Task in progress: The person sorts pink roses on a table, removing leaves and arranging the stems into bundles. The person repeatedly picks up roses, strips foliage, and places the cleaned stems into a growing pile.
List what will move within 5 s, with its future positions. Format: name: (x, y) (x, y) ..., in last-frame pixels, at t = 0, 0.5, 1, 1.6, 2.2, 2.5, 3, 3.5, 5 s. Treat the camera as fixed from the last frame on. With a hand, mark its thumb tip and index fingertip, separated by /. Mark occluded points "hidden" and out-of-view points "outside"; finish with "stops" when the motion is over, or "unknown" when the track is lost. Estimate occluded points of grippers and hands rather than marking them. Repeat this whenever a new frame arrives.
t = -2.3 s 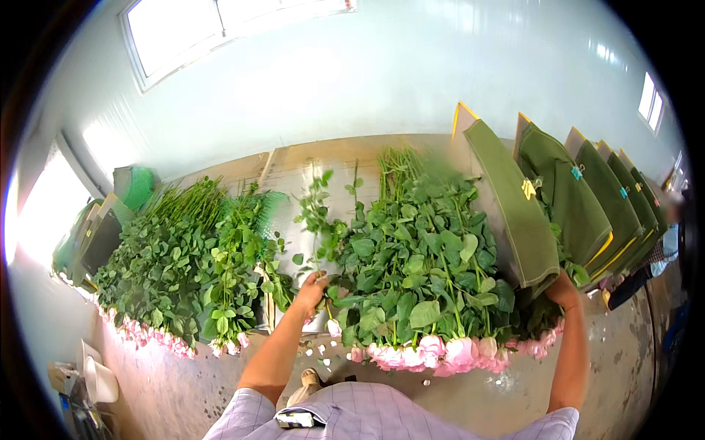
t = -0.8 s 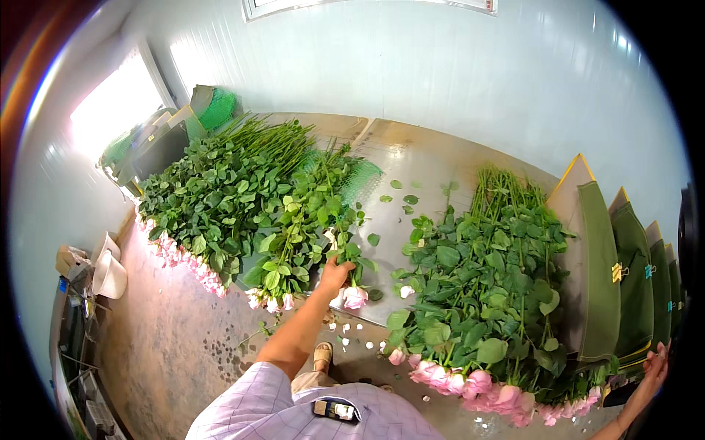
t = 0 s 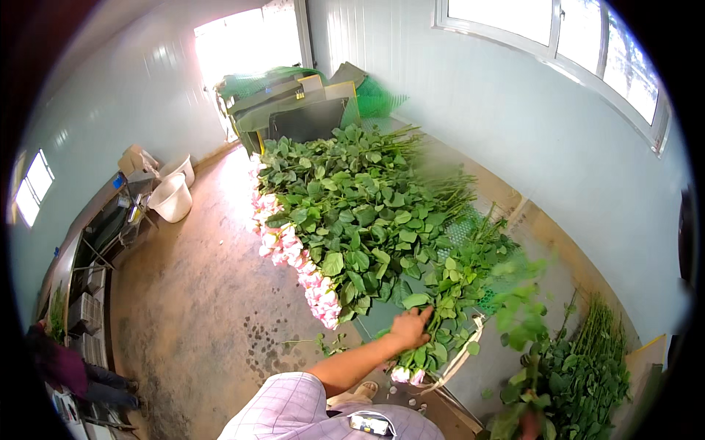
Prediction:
pale pink rose with light green leaves: (524, 357) (508, 360) (546, 344) (577, 354) (553, 365) (555, 364) (513, 370) (523, 361) (526, 358)
small bunch of pink roses: (452, 302) (448, 298) (451, 305) (461, 308) (462, 326) (462, 326) (462, 326) (465, 307) (457, 305)
left hand: (427, 335)/(428, 308) (420, 297)/(425, 293) (421, 304)/(421, 306) (432, 315)/(432, 305) (556, 365)/(562, 374) (560, 360)/(564, 375) (488, 410)/(484, 403) (417, 331)/(418, 314) (427, 308)/(429, 307)
right hand: (499, 428)/(522, 408) (494, 383)/(493, 379) (555, 346)/(546, 347) (590, 355)/(584, 351) (588, 390)/(581, 380) (578, 387)/(571, 383) (519, 382)/(503, 377) (515, 378)/(521, 367) (481, 345)/(476, 341)

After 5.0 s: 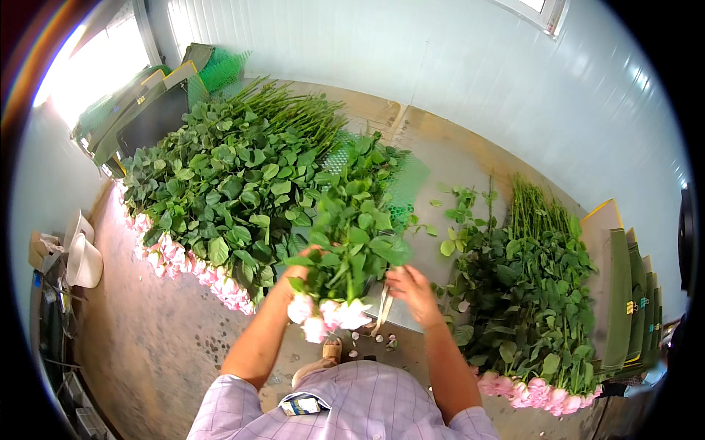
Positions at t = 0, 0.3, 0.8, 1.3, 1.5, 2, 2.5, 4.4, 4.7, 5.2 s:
small bunch of pink roses: (348, 242) (334, 238) (332, 221) (330, 226) (337, 226) (357, 224) (392, 241) (439, 252) (445, 248) (472, 221)
long-stemmed pink rose: hidden hidden (412, 268) (471, 239) (444, 256) (563, 295) (570, 340) hidden hidden hidden
left hand: (325, 255)/(327, 253) (319, 266)/(321, 255) (349, 250)/(337, 228) (312, 243)/(304, 246) (309, 238)/(313, 232) (304, 230)/(316, 230) (373, 245)/(366, 215) (405, 276)/(407, 271) (410, 247)/(410, 240) (335, 287)/(325, 269)
right hand: (401, 270)/(396, 266) (367, 263)/(358, 253) (398, 238)/(391, 240) (459, 276)/(456, 271) (433, 279)/(429, 280) (572, 292)/(564, 276) (585, 344)/(586, 340) (442, 276)/(437, 277) (448, 234)/(441, 239) (484, 201)/(473, 200)

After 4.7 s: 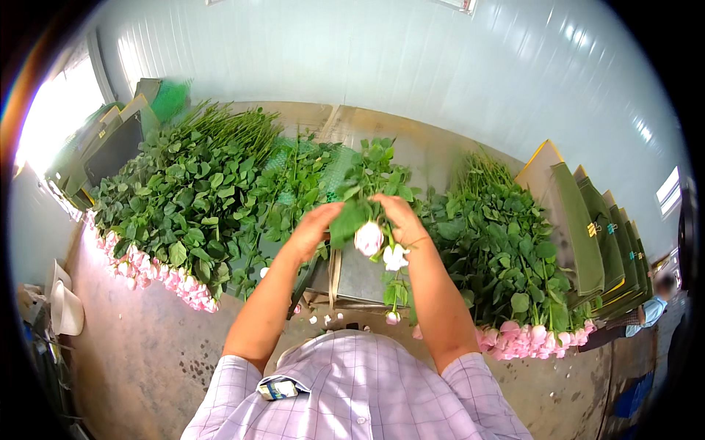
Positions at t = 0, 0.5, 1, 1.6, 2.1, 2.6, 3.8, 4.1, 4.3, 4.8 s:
small bunch of pink roses: (372, 209) (387, 177) (383, 223) (385, 229) (362, 221) (435, 222) (532, 268) (531, 272) (515, 262) (518, 258)
slender pale pink rose: (256, 244) (256, 244) (256, 244) (256, 244) (256, 244) (267, 234) (370, 236) (376, 246) (369, 244) (368, 240)
left hand: (338, 214)/(342, 211) (288, 273)/(277, 260) (275, 231)/(275, 213) (343, 262)/(340, 250) (348, 258)/(348, 241) (273, 259)/(265, 240) (364, 248)/(362, 244) (374, 263)/(375, 263) (366, 260)/(367, 260) (365, 249)/(367, 244)
right hand: (373, 197)/(368, 203) (394, 156)/(386, 159) (376, 247)/(381, 246) (381, 251)/(382, 252) (353, 240)/(354, 241) (450, 235)/(442, 228) (565, 273)/(560, 280) (564, 283)/(565, 281) (533, 270)/(546, 247) (542, 253)/(542, 238)

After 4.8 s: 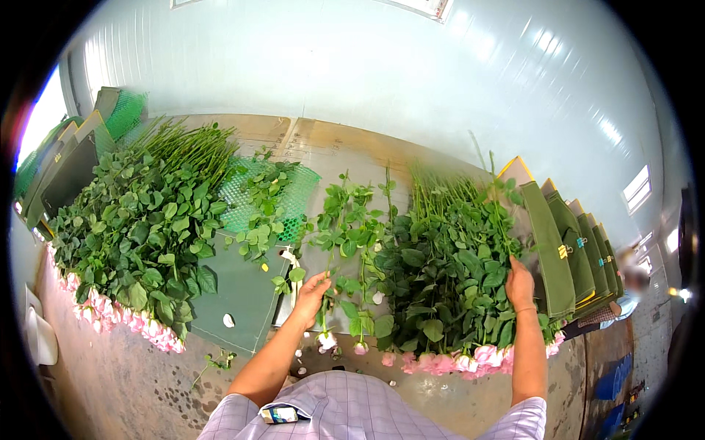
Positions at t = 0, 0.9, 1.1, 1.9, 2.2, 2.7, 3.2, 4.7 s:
small bunch of pink roses: (487, 280) (507, 301) (507, 301) (507, 301) (507, 301) hidden hidden hidden
slender pale pink rose: (331, 269) (385, 268) (459, 290) hidden hidden hidden hidden hidden
thin rose with small pink bud: (361, 275) hidden hidden (373, 275) (423, 280) (600, 351) (594, 273) hidden
left hand: (329, 281)/(330, 275) (341, 301)/(340, 296) (353, 303)/(344, 293) (367, 303)/(365, 289) (426, 328)/(421, 304) (453, 366)/(458, 346) (307, 403)/(301, 399) (232, 435)/(229, 432)
right hand: (511, 274)/(511, 259) (391, 279)/(388, 273) (471, 319)/(462, 306) (548, 293)/(551, 285) (574, 319)/(570, 309) (571, 382)/(576, 371) (587, 303)/(590, 296) (214, 305)/(214, 303)

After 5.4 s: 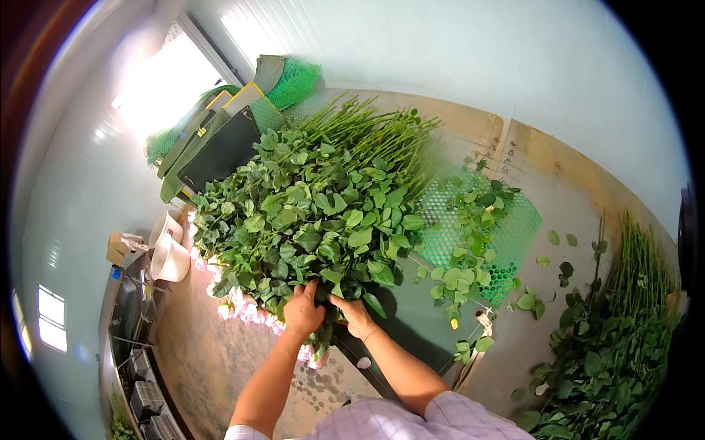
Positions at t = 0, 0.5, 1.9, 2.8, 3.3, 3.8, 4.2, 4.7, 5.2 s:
large leafy bunch of pink roses: (342, 269) (336, 279) (482, 314) (487, 340) (479, 322) (472, 321) (494, 336) (505, 341) (505, 341)
pink rose with broad leaves: hidden hidden hidden hidden hidden (518, 356) (518, 359) (628, 420) hidden
left hand: (322, 308)/(313, 281) (317, 308)/(316, 280) (413, 331)/(442, 339) (384, 357)/(394, 337) (393, 348)/(400, 340) (394, 351)/(405, 337) (385, 353)/(382, 328) (449, 361)/(456, 337) (465, 370)/(466, 359)
right hand: (331, 297)/(331, 293) (341, 298)/(339, 285) (480, 356)/(492, 335) (510, 414)/(534, 386) (511, 365)/(521, 354) (497, 372)/(497, 362) (496, 380)/(499, 367) unknown

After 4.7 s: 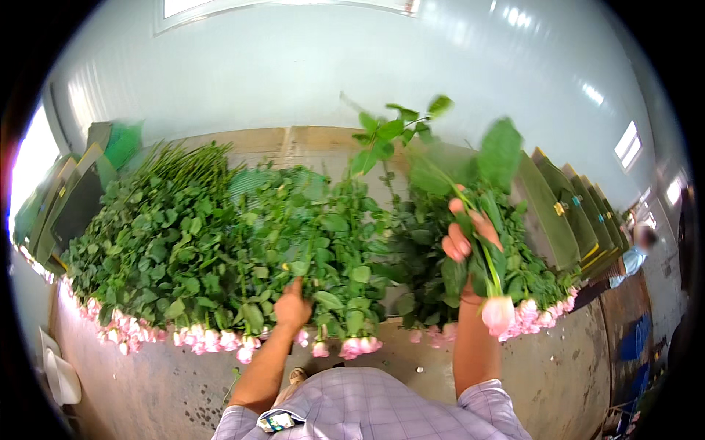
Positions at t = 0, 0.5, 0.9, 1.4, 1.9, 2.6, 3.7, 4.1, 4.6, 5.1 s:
large leafy bunch of pink roses: (342, 269) (342, 269) (340, 267) (349, 267) (348, 254) (362, 253) (341, 256) (344, 261) (347, 258) (337, 255)
pink rose with broad leaves: (463, 209) (519, 251) (515, 237) stops
open pale pink rose with dark leaves: hidden hidden hidden hidden hidden (389, 265) (391, 248) (399, 206) (425, 200) (436, 227)
left hand: (304, 301)/(297, 278) (315, 290)/(313, 285) (340, 307)/(326, 297) (322, 297)/(318, 291) (339, 290)/(331, 281) (367, 286)/(369, 285) (357, 294)/(361, 298) (361, 304)/(353, 301) (358, 306)/(346, 294) (341, 295)/(337, 294)
right hand: (472, 218)/(460, 191) (532, 270)/(532, 257) (484, 272)/(485, 261) (374, 286)/(375, 283) (370, 274)/(370, 276) (387, 271)/(383, 264) (393, 245)/(387, 229) (405, 190)/(392, 189) (424, 190)/(418, 173) (434, 246)/(432, 222)

